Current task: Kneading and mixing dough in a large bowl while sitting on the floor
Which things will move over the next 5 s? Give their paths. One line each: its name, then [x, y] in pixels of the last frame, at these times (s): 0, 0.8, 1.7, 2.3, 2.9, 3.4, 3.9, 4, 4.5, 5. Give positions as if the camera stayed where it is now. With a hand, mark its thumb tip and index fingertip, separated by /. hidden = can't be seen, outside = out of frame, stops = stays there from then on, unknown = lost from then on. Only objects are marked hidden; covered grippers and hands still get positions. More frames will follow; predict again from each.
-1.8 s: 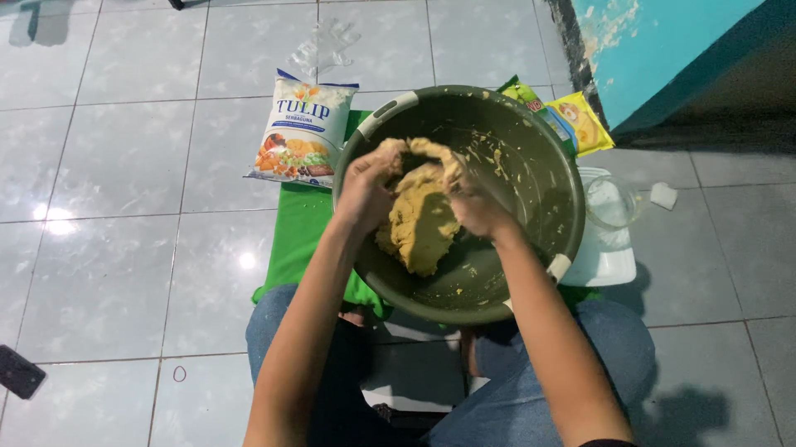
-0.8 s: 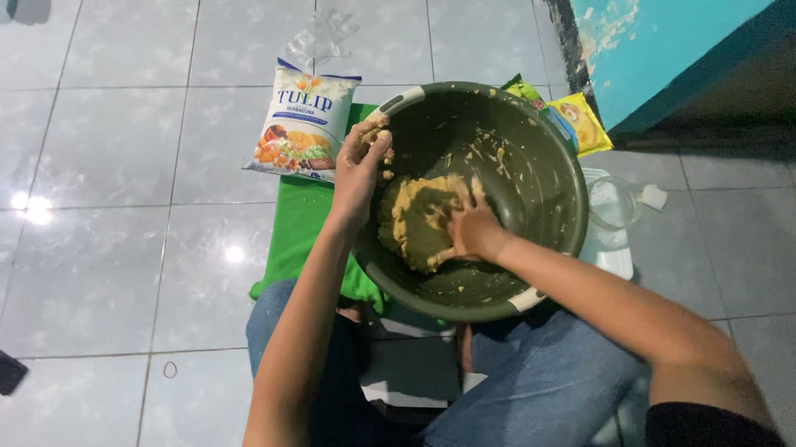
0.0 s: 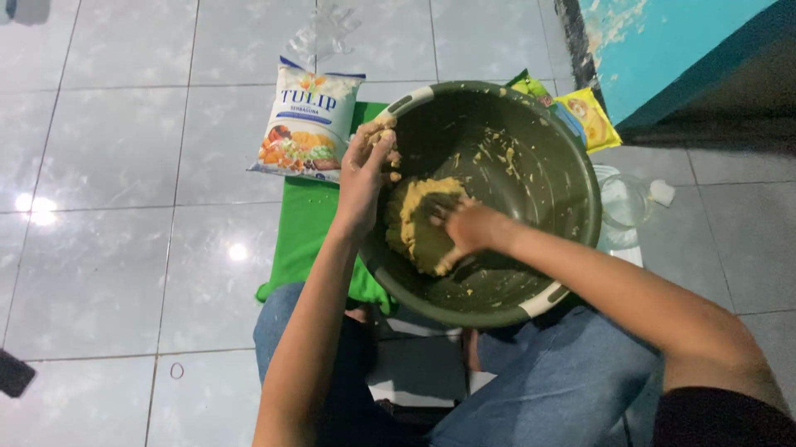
large mass of yellow dough: [428, 225] [429, 233] [449, 231] stops
left hand: [390, 129]/[385, 119] [352, 129]/[379, 112] [434, 190]/[441, 130] [422, 192]/[436, 129] [435, 197]/[436, 154] [452, 184]/[453, 166] [460, 189]/[454, 187] [458, 186]/[454, 186] [456, 177]/[448, 179] [441, 171]/[432, 166]
right hand: [437, 262]/[431, 215] [448, 256]/[461, 241] [486, 193]/[471, 182] [490, 185]/[462, 174] [494, 184]/[469, 176] [594, 132]/[539, 85] [577, 139]/[514, 100] [575, 144]/[508, 101] [552, 196]/[494, 115] [553, 183]/[506, 113]

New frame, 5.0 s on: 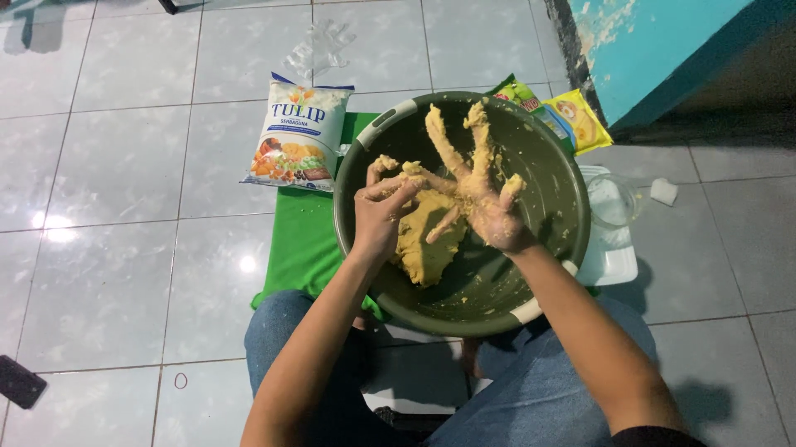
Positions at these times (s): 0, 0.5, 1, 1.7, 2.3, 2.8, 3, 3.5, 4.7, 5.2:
small lump of yellow dough: [412, 171] [412, 169] [424, 180] [419, 181] [437, 183] [439, 188] [433, 186] [416, 174] [411, 169] [433, 189]
left hand: [420, 179]/[413, 175] [420, 180]/[412, 176] [423, 187]/[418, 176] [418, 189]/[416, 176] [442, 195]/[429, 188] [441, 199]/[431, 194] [438, 194]/[427, 191] [425, 185]/[422, 182] [418, 182]/[411, 177] [440, 196]/[433, 191]
right hand: [522, 186]/[476, 120] [470, 233]/[453, 148] [516, 161]/[493, 111] [476, 195]/[448, 170] [497, 193]/[435, 154] [415, 227]/[426, 174] [423, 225]/[431, 149] [413, 252]/[410, 161] [565, 161]/[486, 107] [550, 179]/[480, 116]

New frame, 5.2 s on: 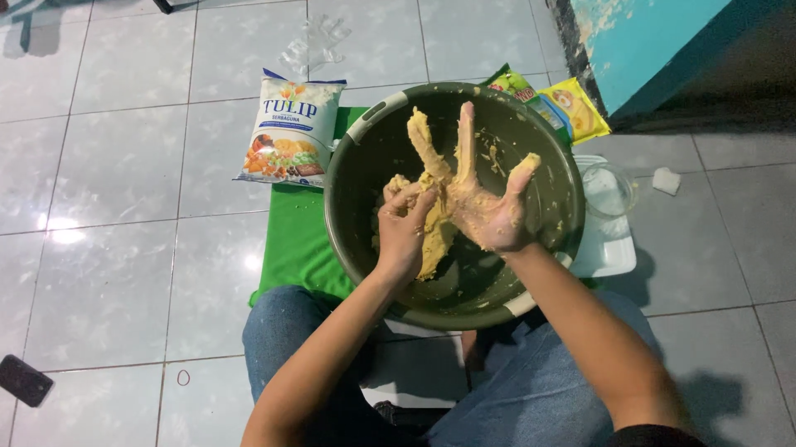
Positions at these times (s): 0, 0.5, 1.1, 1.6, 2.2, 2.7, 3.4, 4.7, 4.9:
small lump of yellow dough: [427, 183] [419, 185] [422, 178] [410, 161] [402, 158] [402, 158] [418, 174] [392, 164] [386, 157]
left hand: [433, 189]/[427, 184] [428, 188]/[421, 184] [415, 189]/[422, 212] [413, 178]/[413, 185] [404, 169]/[411, 172] [407, 171]/[409, 179] [428, 185]/[431, 193] [408, 172]/[408, 180] [401, 165]/[402, 173]
right hand: [538, 168]/[468, 106] [418, 227]/[424, 155] [408, 302]/[368, 217] [411, 302]/[372, 224] [436, 282]/[395, 209] [575, 128]/[495, 80] [548, 148]/[457, 106] [467, 233]/[433, 131] [458, 253]/[433, 139]

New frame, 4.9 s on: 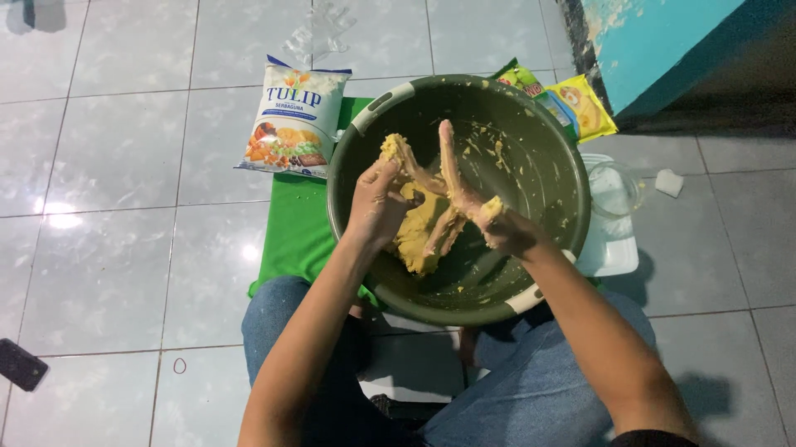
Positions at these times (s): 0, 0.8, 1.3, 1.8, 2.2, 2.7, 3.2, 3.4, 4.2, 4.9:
small lump of yellow dough: [392, 149] [424, 177] [433, 167] [406, 141] [422, 151] [438, 182] [424, 187] [399, 155] [447, 174] [427, 170]
left hand: [406, 158]/[407, 166] [438, 180]/[433, 178] [438, 176]/[423, 181] [407, 151]/[396, 152] [436, 174]/[425, 180] [454, 206]/[455, 195] [445, 211]/[436, 214] [419, 177]/[410, 183] [452, 185]/[448, 176] [438, 176]/[431, 173]
right hand: [464, 248]/[441, 131] [441, 210]/[420, 149] [399, 265]/[385, 177] [402, 286]/[375, 202] [583, 152]/[466, 100] [544, 150]/[438, 121] [544, 144]/[435, 122] [571, 129]/[465, 97] [531, 149]/[453, 106] [503, 177]/[431, 124]

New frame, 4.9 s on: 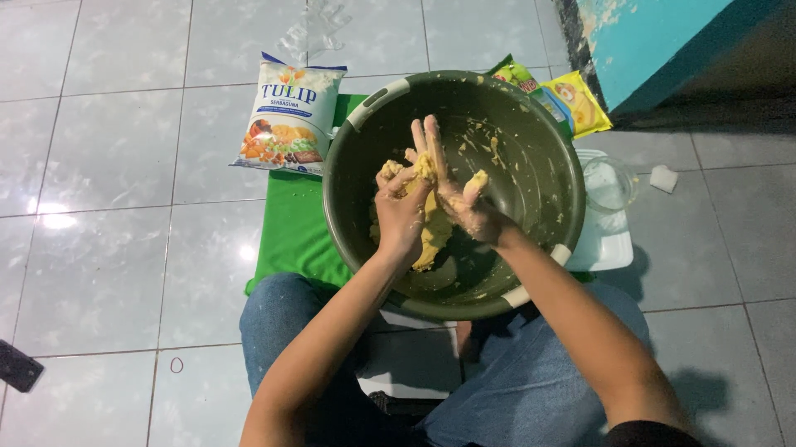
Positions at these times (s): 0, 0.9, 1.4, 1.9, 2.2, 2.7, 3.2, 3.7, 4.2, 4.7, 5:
small lump of yellow dough: [423, 168] [389, 141] [439, 168] [427, 162] [410, 150] [410, 160] [457, 202] [456, 207] [445, 209] [441, 194] [436, 185]
left hand: [433, 173]/[426, 170] [400, 140]/[399, 142] [443, 174]/[432, 170] [433, 174]/[423, 168] [419, 162]/[411, 157] [421, 175]/[425, 165] [463, 213]/[463, 198] [460, 204]/[461, 191] [449, 212]/[457, 195] [441, 190]/[442, 170] [438, 182]/[439, 163]
right hand: [498, 173]/[427, 120] [509, 162]/[437, 113] [527, 152]/[454, 94] [429, 196]/[433, 116] [439, 188]/[399, 136] [427, 209]/[477, 92] [441, 248]/[456, 101] [454, 245]/[440, 131] [437, 231]/[425, 154] [444, 217]/[438, 170] [439, 199]/[448, 138]

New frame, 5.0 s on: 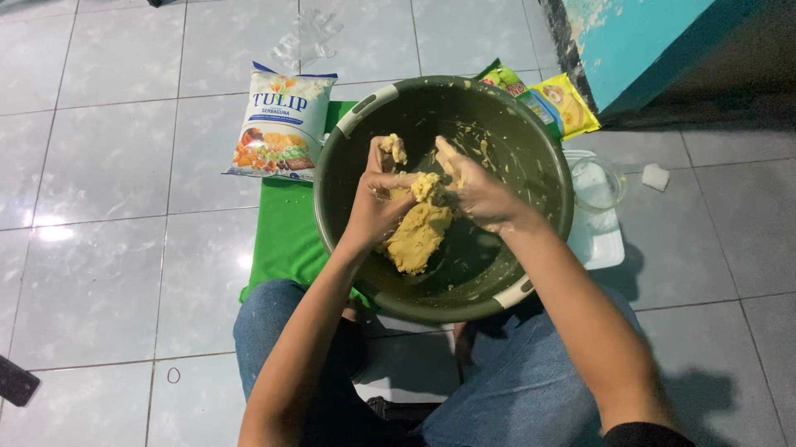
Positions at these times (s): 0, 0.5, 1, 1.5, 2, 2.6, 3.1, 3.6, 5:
small lump of yellow dough: [425, 187] [414, 183] [417, 173] [401, 163] [427, 182] [440, 192] [413, 182] [426, 192] hidden
left hand: [428, 185]/[428, 166] [416, 184]/[420, 163] [419, 173]/[414, 164] [417, 171]/[420, 179] [434, 186]/[436, 180] [447, 203]/[450, 203] [417, 197]/[416, 190] [424, 204]/[424, 192] [387, 169]/[383, 154]
right hand: [430, 202]/[437, 141] [434, 204]/[452, 126] [439, 187]/[487, 113] [424, 148]/[511, 92] [420, 243]/[455, 101] [402, 214]/[455, 103] [430, 206]/[419, 136] [425, 208]/[413, 180] [431, 217]/[430, 121]

